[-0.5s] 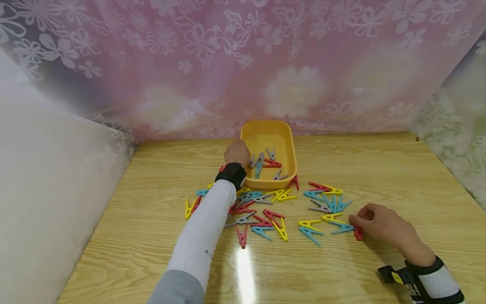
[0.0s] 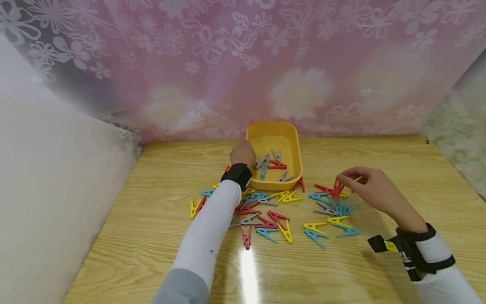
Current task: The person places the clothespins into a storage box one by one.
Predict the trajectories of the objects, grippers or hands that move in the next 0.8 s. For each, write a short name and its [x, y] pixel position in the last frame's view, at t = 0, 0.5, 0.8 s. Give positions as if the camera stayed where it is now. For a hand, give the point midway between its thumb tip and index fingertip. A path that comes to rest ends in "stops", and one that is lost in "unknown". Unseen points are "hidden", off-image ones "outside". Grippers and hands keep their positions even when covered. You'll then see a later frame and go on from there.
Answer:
red clothespin: [337, 188] [296, 154] hidden
right hand: [342, 177] [304, 146] unknown

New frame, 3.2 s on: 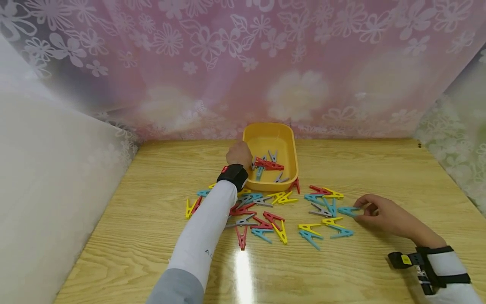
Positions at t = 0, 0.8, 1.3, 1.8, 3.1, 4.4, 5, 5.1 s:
blue clothespin: [349, 211] [334, 178] [317, 158] [294, 148] [279, 162] stops
yellow clothespin: [334, 193] [334, 193] [334, 193] [334, 193] [334, 193] [329, 192] [330, 177] [326, 171]
right hand: [356, 211] [342, 182] [324, 163] [300, 151] [327, 163] [325, 192] [325, 177] [320, 171]

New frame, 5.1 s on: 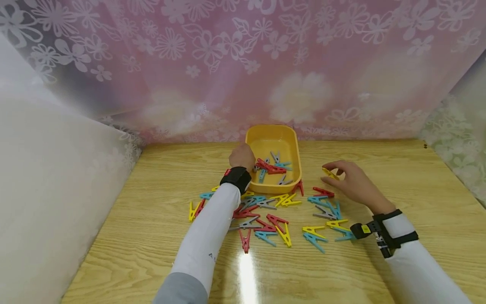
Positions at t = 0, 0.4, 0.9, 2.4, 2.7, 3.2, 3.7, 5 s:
yellow clothespin: [330, 174] [304, 156] [275, 174] stops
blue clothespin: [335, 209] [335, 209] [335, 209] [335, 209] [336, 209] [338, 208] [332, 187] [284, 158]
right hand: [325, 173] [303, 156] [294, 155] [336, 201] [336, 202] [339, 204] [335, 177] [318, 159]

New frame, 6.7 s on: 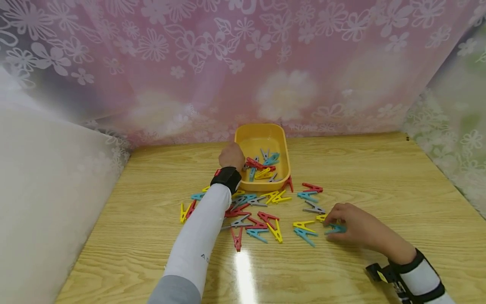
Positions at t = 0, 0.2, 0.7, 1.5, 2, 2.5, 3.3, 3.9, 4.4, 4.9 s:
blue clothespin: [336, 229] [336, 228] [337, 229] [332, 219] [305, 171] [282, 152] [278, 171] stops
yellow clothespin: [323, 218] [323, 218] [323, 218] [323, 218] [323, 218] [323, 218] [323, 218] [323, 218] [327, 215] [319, 188]
right hand: [327, 232] [328, 231] [329, 233] [328, 222] [308, 170] [285, 149] [313, 170] [334, 209] [337, 215] [329, 191]

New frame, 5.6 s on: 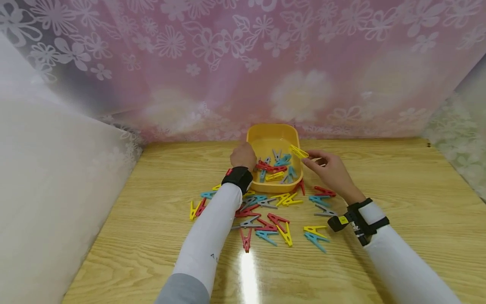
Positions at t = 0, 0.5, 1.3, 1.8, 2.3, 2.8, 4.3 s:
yellow clothespin: [299, 153] [271, 155] stops
red clothespin: [325, 192] [325, 192] [325, 192] [324, 189] [321, 185] [322, 169] [290, 172]
right hand: [307, 156] [307, 155] [326, 186] [320, 188] [317, 187] [317, 170] [332, 190]

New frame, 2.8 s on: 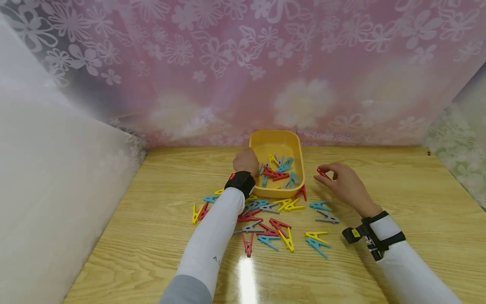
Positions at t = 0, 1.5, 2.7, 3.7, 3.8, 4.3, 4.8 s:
red clothespin: [323, 174] [292, 177] stops
blue clothespin: [320, 205] [320, 205] [323, 182] [278, 183] stops
right hand: [319, 175] [333, 195] [333, 184] [300, 155] [305, 158] [325, 186] [322, 207]

